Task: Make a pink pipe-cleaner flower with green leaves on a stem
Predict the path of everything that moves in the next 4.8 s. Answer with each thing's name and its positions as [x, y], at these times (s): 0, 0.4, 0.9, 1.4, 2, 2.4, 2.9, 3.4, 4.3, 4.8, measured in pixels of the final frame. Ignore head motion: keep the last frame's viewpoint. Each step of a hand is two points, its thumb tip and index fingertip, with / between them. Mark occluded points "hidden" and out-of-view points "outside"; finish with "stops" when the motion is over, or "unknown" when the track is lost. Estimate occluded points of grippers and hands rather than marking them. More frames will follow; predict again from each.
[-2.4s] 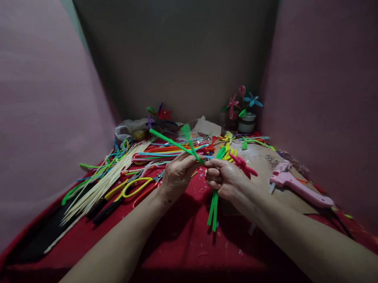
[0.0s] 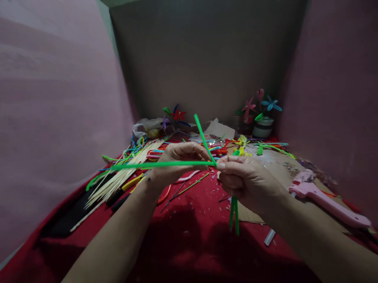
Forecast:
green pipe-cleaner leaf: [214, 164] [215, 168] [211, 162] [210, 161] [201, 158] [189, 149] [203, 172] [206, 174] [204, 174] [210, 182]
left hand: [208, 165]/[208, 159] [213, 165]/[215, 167] [215, 166]/[210, 173] [212, 160]/[207, 167] [200, 156]/[196, 162] [185, 144]/[181, 150] [196, 155]/[193, 161] [199, 154]/[197, 160] [200, 154]/[202, 158] [204, 149]/[203, 153]
right hand: [218, 166]/[226, 169] [219, 171]/[228, 171] [216, 171]/[215, 177] [215, 167]/[214, 169] [207, 180]/[218, 195] [205, 184]/[211, 199] [197, 147]/[196, 154] [199, 160]/[203, 174] [200, 159]/[198, 166] [201, 167]/[199, 170]

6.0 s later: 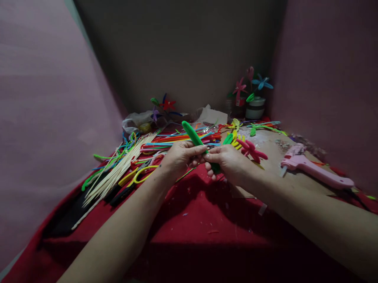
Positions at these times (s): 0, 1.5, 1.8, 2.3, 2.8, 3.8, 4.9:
green pipe-cleaner leaf: [201, 147] [211, 164] [210, 148] [210, 146] [206, 155] [208, 153] [201, 138]
left hand: [207, 147]/[202, 153] [212, 165]/[214, 169] [204, 154]/[207, 156] [208, 152]/[207, 155] [206, 160]/[208, 166] [204, 156]/[204, 162] [205, 142]/[204, 150]
right hand: [202, 158]/[202, 163] [212, 167]/[221, 172] [217, 135]/[216, 153] [214, 144]/[216, 149] [211, 159]/[208, 166] [213, 152]/[212, 159] [211, 148]/[210, 155]

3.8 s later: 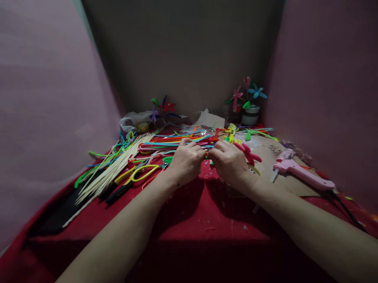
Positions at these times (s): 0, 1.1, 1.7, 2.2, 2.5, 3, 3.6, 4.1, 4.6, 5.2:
green pipe-cleaner leaf: [207, 154] [201, 138] [198, 141] [200, 146] [198, 152] [198, 154] [201, 145] [201, 144] [199, 152] [198, 155]
left hand: [203, 156]/[202, 162] [205, 143]/[203, 150] [208, 147]/[206, 151] [208, 147]/[204, 149] [199, 140]/[193, 146] [191, 136]/[191, 138] [205, 145]/[201, 149] [209, 153]/[207, 156] [197, 138]/[196, 139] [196, 140]/[189, 146]
right hand: [211, 153]/[210, 160] [211, 148]/[209, 155] [206, 156]/[207, 167] [201, 159]/[202, 165] [200, 165]/[202, 172] [199, 168]/[200, 174] [202, 160]/[202, 167] [205, 160]/[203, 163] [203, 168]/[207, 172] [201, 164]/[199, 172]

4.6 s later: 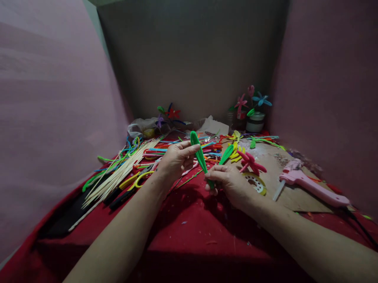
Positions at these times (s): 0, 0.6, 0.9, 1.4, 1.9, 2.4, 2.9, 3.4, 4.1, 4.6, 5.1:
left hand: [200, 147]/[199, 147] [199, 148]/[192, 154] [200, 150]/[196, 155] [207, 157]/[202, 162] [200, 151]/[193, 155] [193, 150]/[190, 152] [194, 151]/[192, 152] [195, 153]/[194, 152] [199, 152]/[198, 152] [201, 152]/[196, 154] [199, 156]/[200, 157]
right hand: [206, 177]/[210, 182] [204, 173]/[201, 181] [204, 174]/[205, 182] [206, 173]/[209, 182] [205, 174]/[206, 183] [205, 176]/[206, 183] [204, 177]/[205, 184] [204, 178]/[205, 185] [204, 178]/[205, 186] [205, 177]/[207, 185] [203, 181]/[204, 189]

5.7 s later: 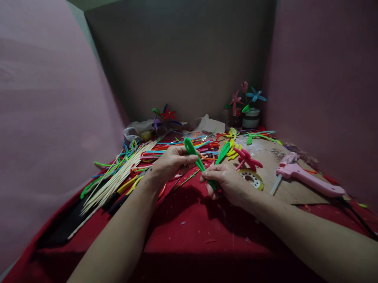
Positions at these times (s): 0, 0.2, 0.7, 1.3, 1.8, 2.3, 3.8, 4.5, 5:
green pipe-cleaner leaf: [199, 163] [200, 158] [199, 166] [199, 171] [206, 163] [209, 162] [207, 162] [212, 150] [221, 151]
left hand: [199, 158]/[199, 159] [203, 166]/[206, 164] [198, 153]/[196, 157] [207, 167]/[207, 174] [205, 167]/[206, 172] [206, 164]/[208, 167] [209, 172]/[205, 178] [210, 157]/[204, 162] [199, 143]/[200, 144]
right hand: [202, 175]/[203, 182] [202, 172]/[203, 179] [200, 171]/[199, 174] [212, 159]/[210, 160] [215, 161]/[212, 160] [214, 161]/[214, 161] [216, 148]/[216, 154] [192, 195]/[204, 206] [193, 197]/[200, 205]

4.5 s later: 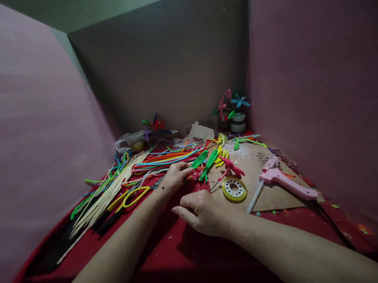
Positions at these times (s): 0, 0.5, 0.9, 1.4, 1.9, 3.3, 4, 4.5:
green pipe-cleaner leaf: [197, 163] [206, 163] stops
long green pipe cleaner: hidden hidden hidden hidden hidden hidden [102, 131] [165, 144]
left hand: [196, 169]/[192, 173] [186, 154]/[188, 155] [164, 164]/[167, 158] [162, 157]/[164, 156] [163, 165]/[166, 166] [160, 166]/[163, 168] [112, 139]/[115, 140] [159, 158]/[161, 163]
right hand: [175, 212]/[187, 222] [176, 214]/[185, 220] [178, 213]/[188, 222] [177, 213]/[189, 222] [178, 212]/[190, 222] [175, 164]/[174, 163] [178, 159]/[177, 160] [179, 155]/[179, 155]

